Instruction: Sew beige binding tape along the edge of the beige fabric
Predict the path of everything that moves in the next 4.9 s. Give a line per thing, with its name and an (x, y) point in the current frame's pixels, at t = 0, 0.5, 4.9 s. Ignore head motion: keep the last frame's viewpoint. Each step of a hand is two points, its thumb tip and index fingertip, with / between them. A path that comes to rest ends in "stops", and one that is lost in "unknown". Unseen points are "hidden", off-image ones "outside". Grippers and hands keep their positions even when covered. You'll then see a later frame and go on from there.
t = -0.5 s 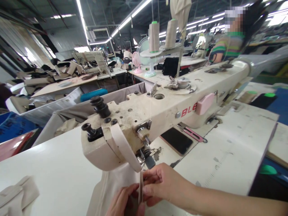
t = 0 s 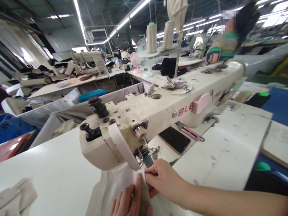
beige fabric piece with binding tape: (115, 188) (110, 191) (112, 187)
right hand: (144, 183)/(147, 189) (143, 184)/(150, 189) (137, 204)/(145, 213)

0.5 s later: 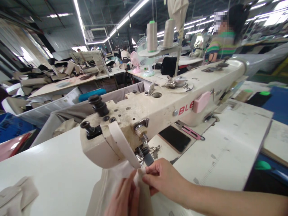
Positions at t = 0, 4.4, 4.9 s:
right hand: (143, 182)/(150, 187) (137, 201)/(145, 211) (151, 207)/(144, 208)

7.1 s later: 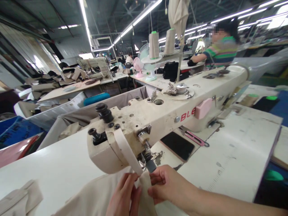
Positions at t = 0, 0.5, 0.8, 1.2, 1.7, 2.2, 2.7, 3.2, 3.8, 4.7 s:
beige fabric piece with binding tape: (100, 198) (101, 193) (99, 194) (94, 198) (92, 199) (87, 202) (90, 203) (95, 200) (85, 196) (86, 198)
left hand: (139, 185)/(142, 178) (141, 180)/(143, 178) (138, 176)/(141, 177) (131, 172)/(135, 175) (131, 169)/(135, 171) (129, 163)/(131, 171) (134, 199)/(143, 188) unknown
right hand: (151, 198)/(147, 195) (146, 181)/(147, 186) (147, 192)/(143, 179) (152, 202)/(144, 199) (152, 195)/(150, 193) (148, 191)/(148, 192) outside/(144, 202) (152, 205)/(144, 200) (150, 191)/(143, 183) (156, 187)/(145, 183)

